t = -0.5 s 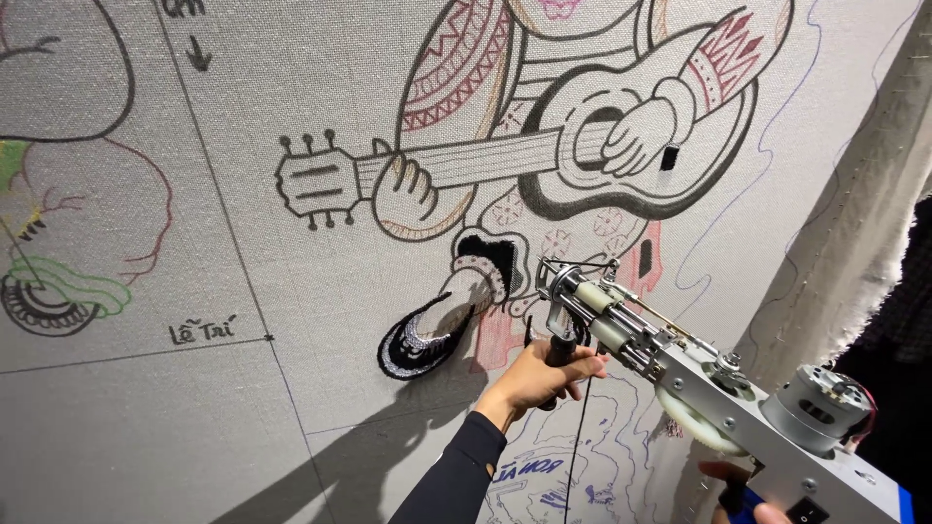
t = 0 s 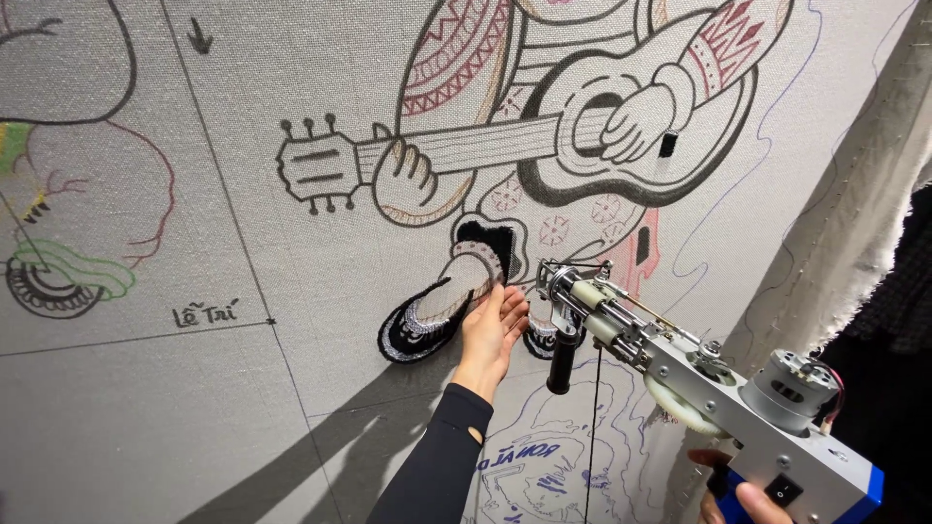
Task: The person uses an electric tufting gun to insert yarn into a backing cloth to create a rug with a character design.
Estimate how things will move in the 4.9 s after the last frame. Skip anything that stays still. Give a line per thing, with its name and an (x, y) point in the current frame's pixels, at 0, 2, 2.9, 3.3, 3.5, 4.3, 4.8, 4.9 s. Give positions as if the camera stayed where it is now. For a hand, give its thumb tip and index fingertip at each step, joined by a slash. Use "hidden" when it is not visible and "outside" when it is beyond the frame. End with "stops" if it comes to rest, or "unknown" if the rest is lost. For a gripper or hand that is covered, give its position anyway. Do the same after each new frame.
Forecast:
silver and blue electric tufting gun: (706, 390) (684, 401) (676, 398) stops
left hand: (497, 289)/(514, 290) (558, 381)/(558, 358) (583, 374)/(574, 364) stops
right hand: (754, 490)/(715, 458) (719, 494)/(689, 472) (712, 480)/(680, 459) stops

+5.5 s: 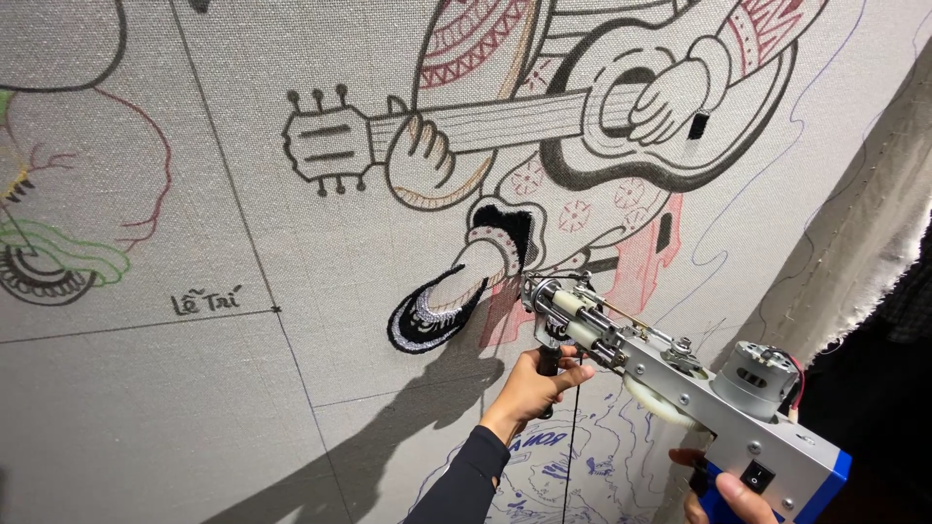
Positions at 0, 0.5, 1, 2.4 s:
silver and blue electric tufting gun: (686, 390) (657, 376) (641, 366) (645, 359)
left hand: (589, 371)/(578, 358) (562, 345)/(558, 348) (541, 331)/(538, 335) (549, 316)/(545, 323)
right hand: (722, 468)/(683, 455) (676, 444)/(663, 430) (650, 431)/(623, 442) (641, 425)/(634, 438)

